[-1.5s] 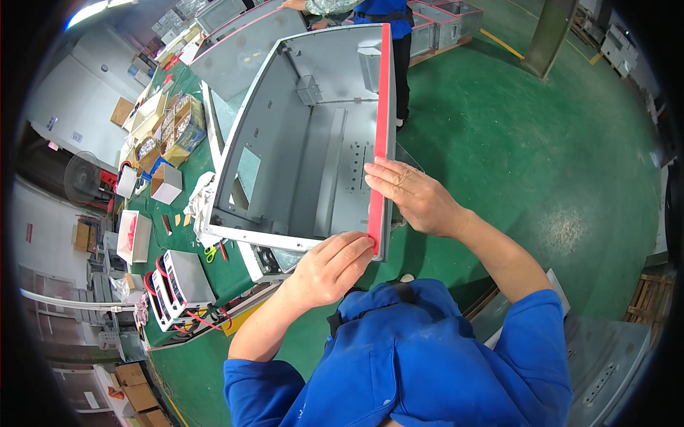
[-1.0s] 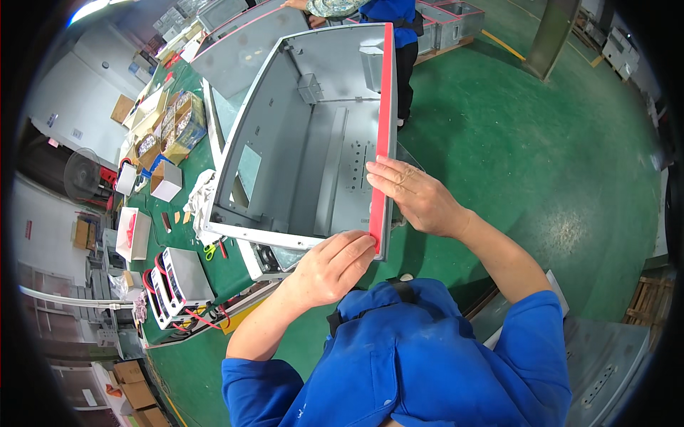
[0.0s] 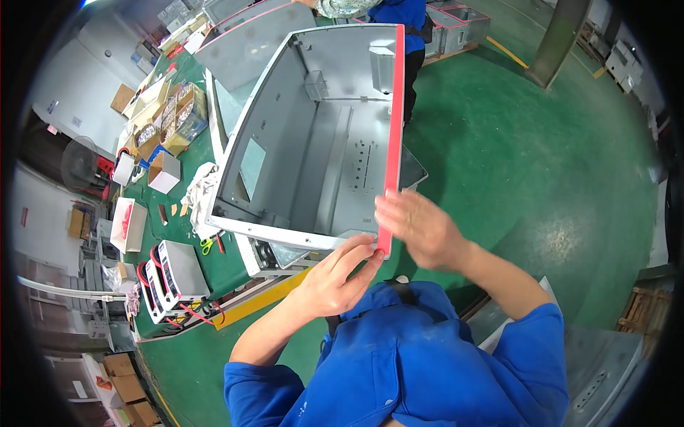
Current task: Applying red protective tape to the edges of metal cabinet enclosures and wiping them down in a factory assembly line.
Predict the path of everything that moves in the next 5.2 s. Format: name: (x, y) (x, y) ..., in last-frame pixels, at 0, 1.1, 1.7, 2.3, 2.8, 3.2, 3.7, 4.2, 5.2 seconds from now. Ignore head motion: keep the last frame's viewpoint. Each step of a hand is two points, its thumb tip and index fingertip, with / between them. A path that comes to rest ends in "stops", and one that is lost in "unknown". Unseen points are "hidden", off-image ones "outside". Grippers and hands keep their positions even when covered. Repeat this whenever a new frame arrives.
gray metal cabinet enclosure: (318, 142) (319, 146) (358, 155) (401, 131) (324, 143) stops
long red tape strip: hidden hidden hidden hidden hidden (163, 322) (158, 325) (197, 340) (334, 153)
left hand: (366, 269)/(376, 257) (251, 242)/(237, 226) (274, 251)/(291, 186) (325, 168)/(326, 153) (317, 194)/(310, 165) (292, 285)/(285, 276) (189, 328)/(187, 330) (238, 363)/(240, 366) (270, 275)/(267, 270)
right hand: (407, 229)/(383, 213) (377, 296)/(375, 285) (399, 254)/(392, 244) (431, 174)/(429, 176) (430, 124)/(431, 123) (371, 189)/(374, 186) (334, 272)/(337, 269) (298, 288)/(299, 280) (475, 107)/(479, 108)

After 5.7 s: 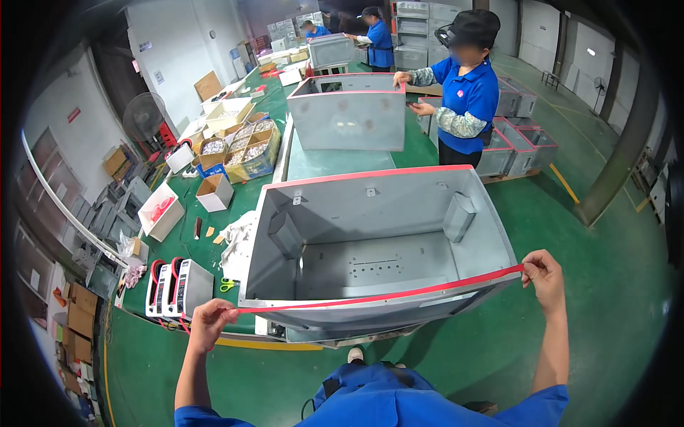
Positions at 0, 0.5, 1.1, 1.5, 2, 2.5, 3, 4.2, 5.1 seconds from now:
long red tape strip: (383, 297) (375, 286) (439, 287) (455, 292) (469, 289) (473, 288) (471, 289) (460, 281) (405, 272)
left hand: (235, 313)/(235, 311) (228, 295)/(227, 294) (214, 292)/(213, 292) (222, 293)/(221, 297) (223, 289)/(221, 294) (222, 289)/(219, 295) (220, 287)/(217, 294) (223, 290)/(220, 294) (230, 299)/(226, 301)
right hand: (526, 263)/(526, 262) (525, 258)/(527, 259) (513, 261)/(513, 262) (512, 264)/(515, 265) (512, 268)/(514, 269) (512, 270)/(514, 270) (512, 271)/(513, 269) (514, 267)/(515, 264) (517, 267)/(518, 265)

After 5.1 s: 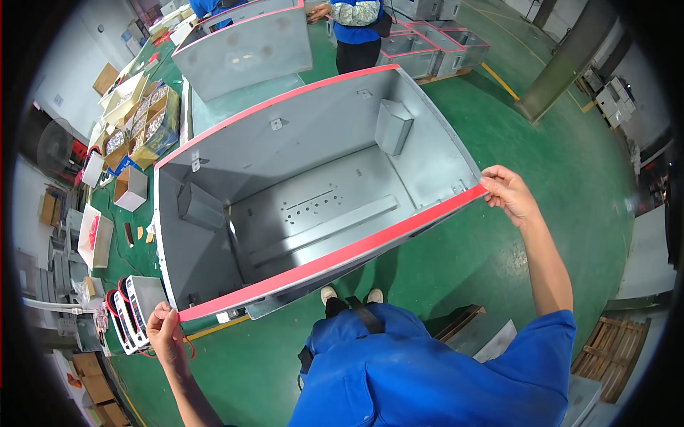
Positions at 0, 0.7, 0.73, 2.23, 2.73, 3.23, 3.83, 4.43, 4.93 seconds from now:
long red tape strip: (331, 258) (334, 258) (334, 258) (307, 269) (287, 276) (287, 275) (276, 280) (271, 282) (270, 283)
left hand: (172, 313)/(168, 318) (174, 314)/(170, 320) (174, 313)/(170, 319) (179, 310)/(174, 315) (180, 308)/(177, 316) (182, 309)/(179, 315) (183, 310)/(180, 317) (185, 306)/(181, 314) (185, 305)/(183, 313)
right hand: (482, 179)/(482, 177) (484, 180)/(484, 177) (484, 179)/(485, 176) (354, 274)/(348, 235) (342, 270)/(329, 243) (346, 267)/(330, 242) (288, 300)/(260, 275) (285, 297)/(250, 279) (283, 298)/(252, 277)

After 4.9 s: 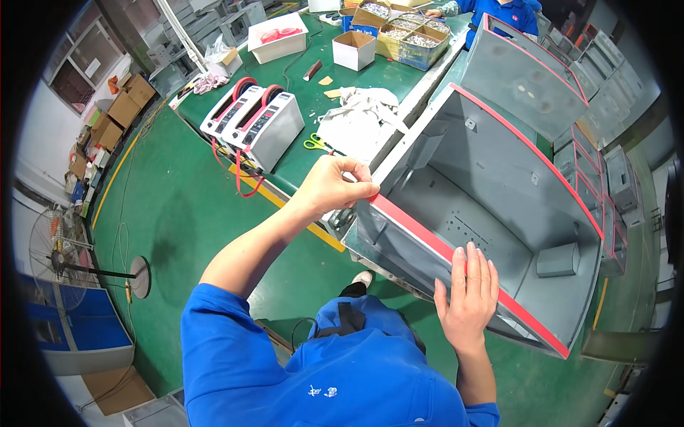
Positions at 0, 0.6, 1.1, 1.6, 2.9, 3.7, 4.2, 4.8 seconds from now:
gray metal cabinet enclosure: (478, 219) (478, 219) (478, 219) (478, 219) (483, 233) (491, 223) (496, 231) (489, 238)
long red tape strip: (473, 271) (473, 272) (471, 271) (471, 273) (487, 293) (533, 312) stops
left hand: (375, 191)/(365, 193) (375, 192)/(364, 194) (377, 191)/(366, 190) (374, 190)/(363, 190) (402, 173)/(420, 171) (435, 296)/(446, 285) (428, 310)/(451, 308) (402, 331)/(437, 342)
right hand: (445, 282)/(462, 251) (446, 279)/(461, 251) (445, 281)/(461, 250) (445, 280)/(458, 250) (537, 355)/(557, 347) (562, 299)/(581, 285) (371, 338)/(394, 327) (475, 337)/(502, 317)

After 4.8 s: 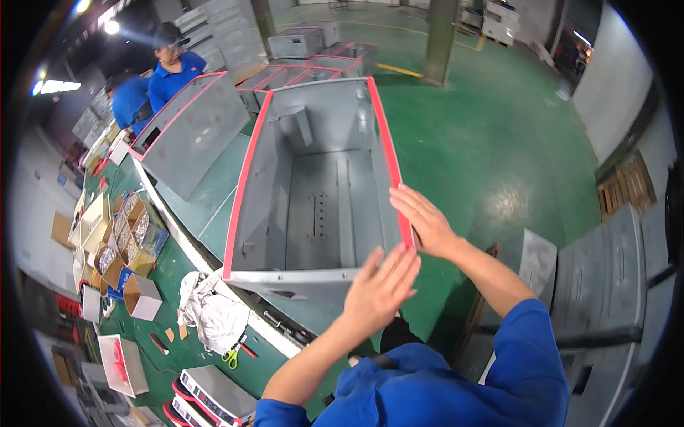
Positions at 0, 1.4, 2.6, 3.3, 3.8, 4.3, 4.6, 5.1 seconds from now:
short red tape strip: hidden (274, 424) (348, 306) (319, 265) (321, 271) (323, 274) stops
left hand: (406, 290)/(415, 260) (281, 425)/(279, 425) (262, 325)/(262, 317) (216, 272)/(215, 273) stops
right hand: (414, 218)/(395, 197) (424, 316)/(422, 301) (433, 272)/(426, 261) (417, 246)/(419, 245) (416, 258)/(418, 258) (411, 264)/(417, 264) stops

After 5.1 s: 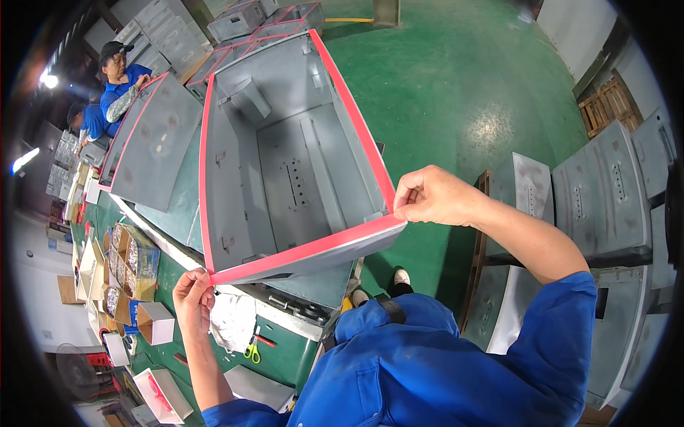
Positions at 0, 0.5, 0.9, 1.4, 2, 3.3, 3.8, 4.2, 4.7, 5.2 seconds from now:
left hand: (204, 275)/(203, 276) (204, 274)/(203, 277) (204, 274)/(203, 276) (204, 274)/(204, 276) (204, 273)/(203, 276) (205, 275)/(203, 278) (208, 278)/(208, 277) (214, 264)/(215, 266) (218, 266)/(216, 268) (220, 268)/(218, 268)
right hand: (398, 215)/(402, 213) (399, 216)/(403, 213) (400, 214)/(403, 213) (401, 216)/(404, 212) (402, 216)/(406, 214) (404, 211)/(402, 200) (405, 209)/(402, 197) (417, 201)/(413, 190) stops

